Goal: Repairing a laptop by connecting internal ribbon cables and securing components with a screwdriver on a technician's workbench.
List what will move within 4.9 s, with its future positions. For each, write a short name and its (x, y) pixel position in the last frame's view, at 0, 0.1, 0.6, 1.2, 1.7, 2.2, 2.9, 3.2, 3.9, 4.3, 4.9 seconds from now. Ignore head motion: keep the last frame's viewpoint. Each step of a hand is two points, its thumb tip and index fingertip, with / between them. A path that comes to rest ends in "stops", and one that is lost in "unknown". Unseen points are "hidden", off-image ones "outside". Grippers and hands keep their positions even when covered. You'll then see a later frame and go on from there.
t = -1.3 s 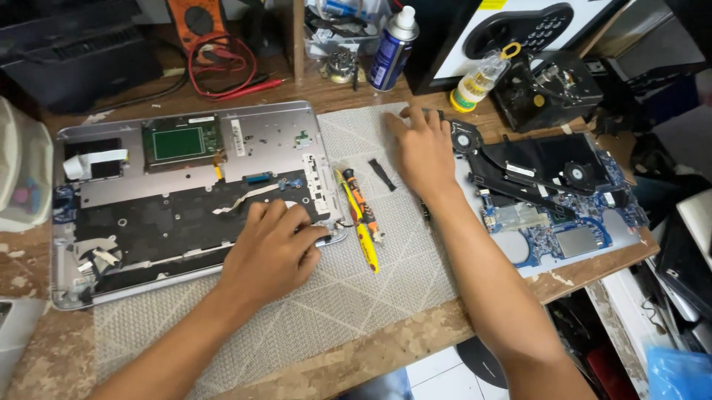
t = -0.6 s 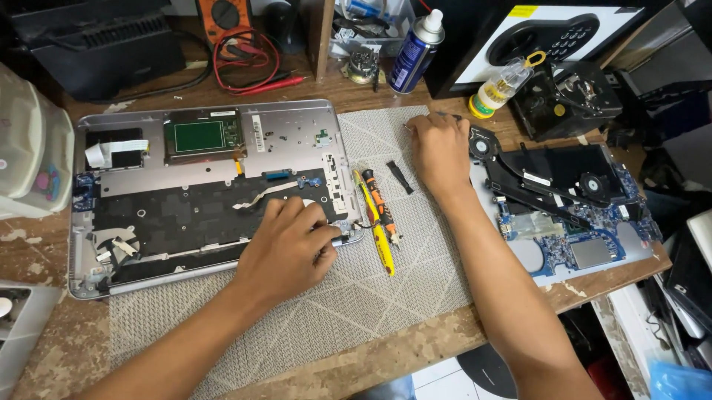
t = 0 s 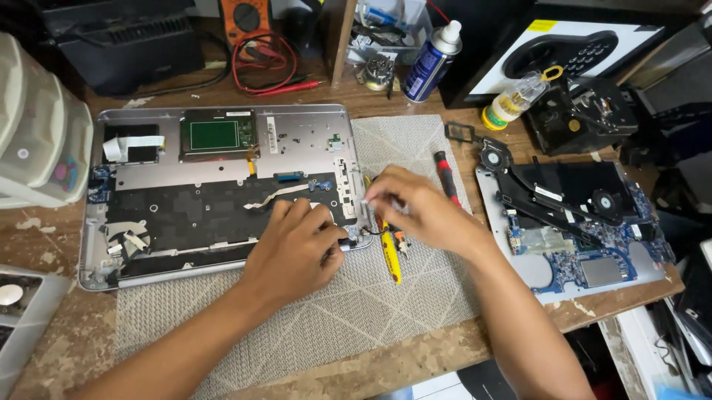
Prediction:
small silver metal bracket: (368, 216) (363, 222) (361, 226) stops
right hand: (377, 205)/(364, 202) (373, 214)/(358, 212) (384, 217)/(365, 218) (371, 222)/(355, 220) (370, 216)/(357, 216) (370, 216)/(355, 214) (369, 224)/(356, 217) (366, 229)/(358, 222) (369, 228)/(361, 226) (377, 233)/(377, 240) (377, 224)/(378, 216)

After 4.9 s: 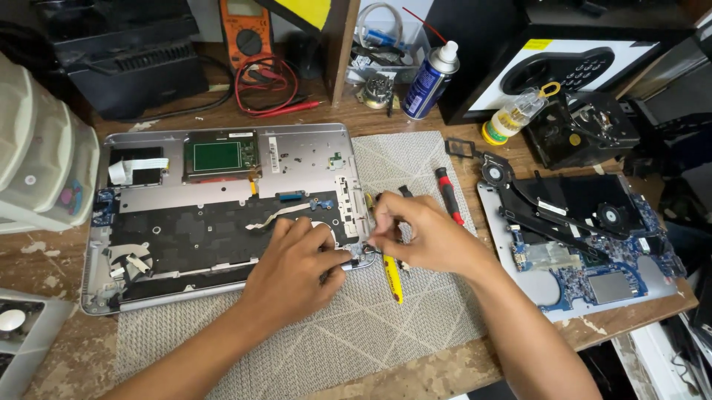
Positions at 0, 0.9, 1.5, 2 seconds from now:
right hand: (378, 243)/(378, 236) (366, 242)/(338, 212) (369, 236)/(349, 207) (363, 242)/(366, 223)

